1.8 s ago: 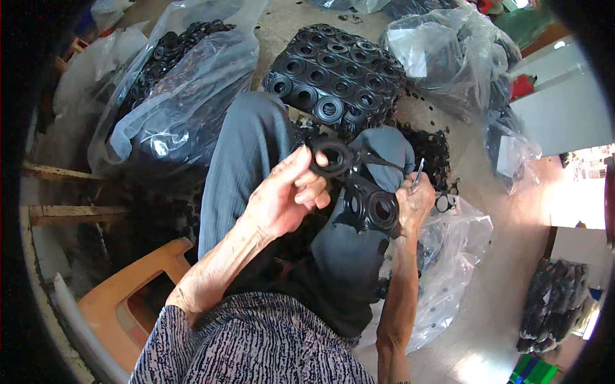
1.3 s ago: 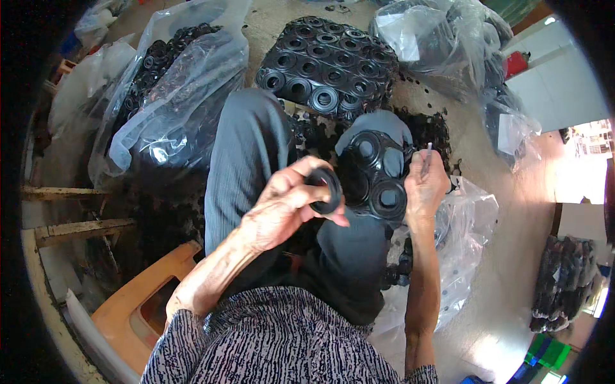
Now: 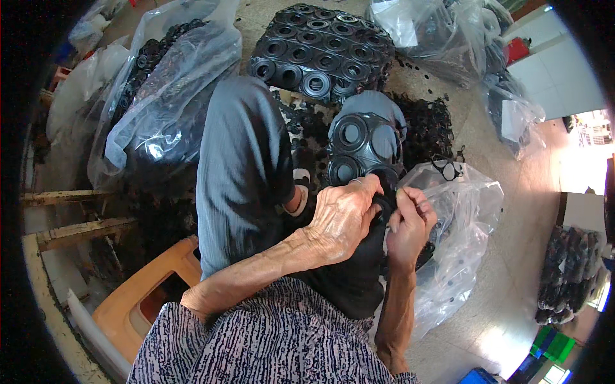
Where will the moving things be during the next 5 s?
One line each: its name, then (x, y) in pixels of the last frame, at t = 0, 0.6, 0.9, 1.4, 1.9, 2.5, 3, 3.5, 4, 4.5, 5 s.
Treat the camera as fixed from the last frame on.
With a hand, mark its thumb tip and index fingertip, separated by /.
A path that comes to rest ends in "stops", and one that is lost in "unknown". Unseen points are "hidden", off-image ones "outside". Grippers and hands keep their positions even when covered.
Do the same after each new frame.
metal tweezers: (418, 208) (437, 177) (422, 172) (436, 180) (454, 190) (397, 147) (413, 143) (410, 140) (412, 134) (400, 143) (425, 146)
black rubber sheet of molded rings: (363, 154) (366, 151) (369, 147) (372, 160) (369, 166) (368, 163) (372, 143) (379, 143) (378, 149) (383, 165) (376, 164)
stack of black rubber rings: (381, 207) (372, 212) (359, 198) (293, 179) (344, 165) (342, 160) (366, 171) (367, 170) (358, 178) (248, 117) (341, 203)
left hand: (370, 207)/(375, 193) (365, 207)/(370, 194) (365, 203)/(365, 188) (300, 176)/(305, 155) (342, 171)/(358, 154) (349, 165)/(351, 153) (351, 170)/(364, 150) (355, 167)/(361, 151) (348, 176)/(358, 160) (235, 116)/(249, 110) (332, 209)/(354, 189)
right hand: (404, 190)/(403, 194) (415, 170)/(411, 174) (408, 174)/(409, 172) (409, 171)/(412, 171) (437, 163)/(436, 160) (367, 153)/(371, 153) (385, 145)/(388, 145) (394, 137)/(396, 139) (401, 140)/(406, 140) (401, 154)/(412, 144) (404, 147)/(404, 145)

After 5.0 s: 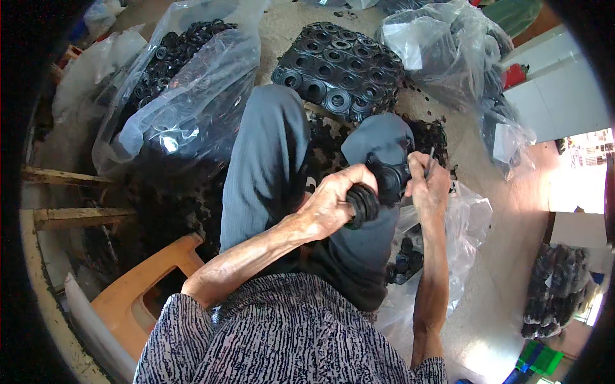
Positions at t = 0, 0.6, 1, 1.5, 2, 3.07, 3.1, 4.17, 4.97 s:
metal tweezers: (429, 163) (416, 203) (412, 199) (433, 169) hidden hidden hidden hidden hidden
black rubber sheet of molded rings: (389, 175) (386, 168) (385, 168) (393, 165) (421, 165) hidden hidden hidden hidden
stack of black rubber rings: (360, 205) (377, 209) (377, 211) (371, 204) (324, 170) (157, 43) (155, 41) hidden hidden
clear plastic bag with a few rubber pieces: (437, 254) (437, 254) (437, 254) (437, 254) (437, 254) hidden hidden (429, 255) (477, 222)
left hand: (352, 211)/(373, 194) (361, 213)/(379, 187) (360, 210)/(374, 189) (357, 206)/(371, 188) (334, 161)/(335, 155) (152, 49)/(169, 32) (151, 42)/(169, 27) outside (409, 250)/(418, 247)
right hand: (412, 163)/(411, 161) (399, 196)/(400, 195) (404, 190)/(403, 193) (423, 173)/(423, 175) (433, 168)/(438, 169) (401, 160)/(402, 160) (399, 162)/(399, 161) (384, 264)/(381, 266) (411, 230)/(417, 228)

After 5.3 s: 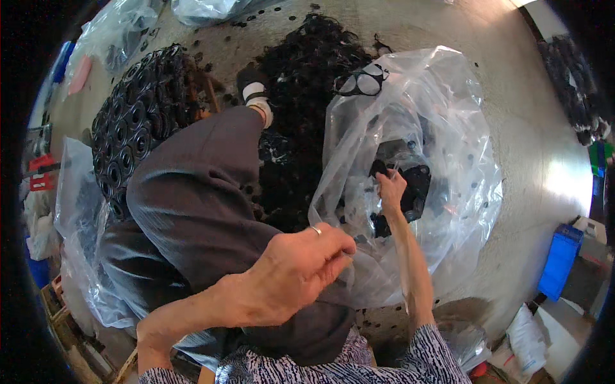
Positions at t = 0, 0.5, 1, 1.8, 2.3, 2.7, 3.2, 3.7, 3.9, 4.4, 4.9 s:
clear plastic bag with a few rubber pieces: (408, 175) (525, 338) (525, 338) (525, 338) (525, 338) (525, 338) (525, 338) (430, 199) (420, 183) (409, 181) (392, 188)
black rubber ring: (381, 170) (352, 212) (329, 215) (300, 158) (299, 161) (291, 172) (244, 157) (237, 200) (253, 203) (251, 219) (250, 240)
left hand: (344, 265)/(348, 249) (307, 205)/(320, 193) (312, 215)/(326, 209) (288, 159)/(286, 148) (283, 160)/(283, 149) (282, 156)/(282, 150) (226, 169)/(237, 156) (225, 210)/(241, 178) (240, 207)/(261, 177) (253, 208)/(266, 189) (277, 222)/(286, 207)
right hand: (379, 174)/(383, 171) (367, 224)/(368, 217) (347, 225)/(350, 203) (283, 183)/(310, 148) (293, 165)/(304, 147) (288, 206)/(290, 188) (296, 250)/(297, 246) (344, 183)/(349, 180) (318, 179)/(325, 169) (364, 195)/(368, 189) (390, 192)/(395, 186)

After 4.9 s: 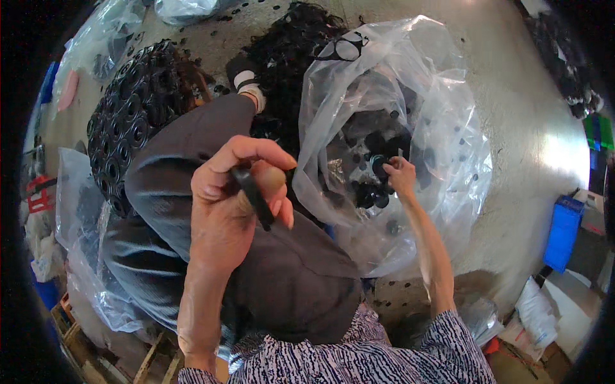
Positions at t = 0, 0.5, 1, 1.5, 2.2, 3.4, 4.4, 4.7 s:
metal tweezers: hidden hidden (340, 176) (298, 135) hidden (120, 134) (123, 129) (123, 129)
clear plastic bag with a few rubber pieces: (394, 149) (394, 149) (394, 149) (394, 149) (394, 149) (394, 149) (395, 169) (391, 163)
black rubber ring: (253, 196) (265, 200) (221, 190) (247, 187) (230, 148) (231, 170) (216, 195) (229, 196)
black rubber ring: (381, 167) (349, 137) (247, 144) (261, 137) (246, 118) (231, 160) (228, 186) (239, 188)
left hand: (279, 173)/(287, 160) (274, 174)/(292, 179) (231, 164)/(240, 147) (255, 159)/(256, 142) (225, 126)/(235, 117) (234, 147)/(225, 137) (237, 152)/(249, 142) (254, 154)/(263, 143)
right hand: (388, 166)/(392, 159) (362, 142)/(373, 130) (283, 173)/(272, 145) (272, 157)/(271, 141) (298, 288)/(286, 276) (126, 110)/(114, 114) (398, 238)/(401, 235) (381, 196)/(383, 187)

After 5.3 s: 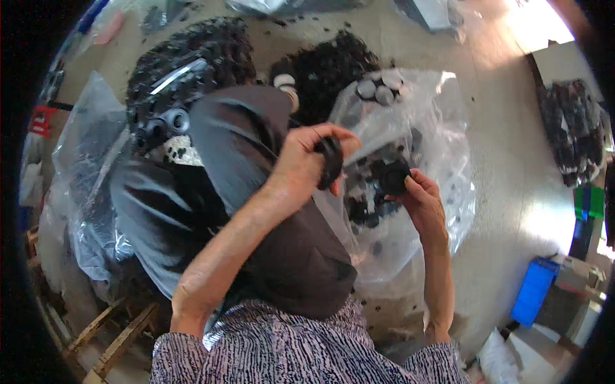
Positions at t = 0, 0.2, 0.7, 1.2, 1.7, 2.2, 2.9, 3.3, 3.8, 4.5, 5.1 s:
black rubber ring: (326, 163) (316, 158) (266, 133) (277, 137) (279, 147) (286, 149) (277, 141) (279, 143) (286, 146) (270, 137) (271, 146)
black rubber ring: (332, 159) (323, 154) (273, 123) (283, 130) (284, 140) (294, 140) (283, 134) (288, 134) (292, 138) (280, 130) (282, 141)
black rubber ring: (394, 178) (363, 139) (298, 96) (292, 94) (294, 113) (310, 110) (314, 92) (312, 99) (312, 99) (315, 104) (296, 138)
left hand: (349, 145)/(356, 146) (341, 134)/(346, 135) (271, 100)/(284, 98) (281, 101)/(287, 98) (283, 119)/(283, 108) (300, 117)/(297, 102) (283, 105)/(291, 97) (292, 111)/(301, 106) (302, 118)/(301, 111) (297, 116)/(306, 101) (312, 120)/(316, 108)
right hand: (408, 178)/(398, 175) (382, 135)/(369, 137) (317, 111)/(309, 100) (314, 109)/(318, 121) (380, 93)/(378, 98) (379, 63)/(377, 40) (334, 102)/(330, 85) (335, 126)/(324, 109) (318, 116)/(319, 101) (362, 171)/(357, 167) (362, 208)/(363, 202)

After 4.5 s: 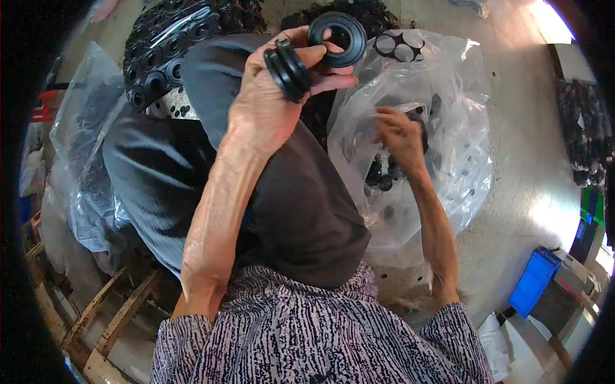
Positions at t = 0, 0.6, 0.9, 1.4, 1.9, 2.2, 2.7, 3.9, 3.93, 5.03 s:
black rubber ring: (282, 74) (283, 78) (304, 87) (289, 90) (205, 134) (210, 152) (213, 158) (202, 152) (201, 151) (218, 143)
black rubber ring: (294, 66) (298, 73) (316, 85) (297, 86) (211, 126) (214, 144) (216, 148) (205, 142) (204, 143) (220, 134)
black rubber ring: (336, 39) (315, 71) (328, 82) (307, 81) (217, 117) (217, 136) (218, 136) (208, 133) (207, 134) (223, 125)
short black rubber strip of rings: (415, 132) (415, 132) (413, 141) (364, 37) (172, 98) (180, 117) (197, 107) (147, 139) (146, 139) (183, 120)
left hand: (316, 50)/(326, 36) (336, 50)/(339, 41) (350, 64)/(353, 60) (312, 59)/(324, 50) (212, 96)/(228, 86) (214, 119)/(215, 114) (200, 133)/(220, 120) (201, 116)/(215, 111) (203, 117)/(215, 114) (218, 122)/(221, 108)
right hand: (380, 127)/(375, 123) (375, 170)/(376, 163) (416, 145)/(410, 140) (408, 48)/(381, 48) (274, 28)/(268, 37) (292, 82)/(285, 51) (312, 37)/(312, 30) (213, 80)/(196, 63) (207, 75)/(188, 55) (268, 239)/(241, 224)

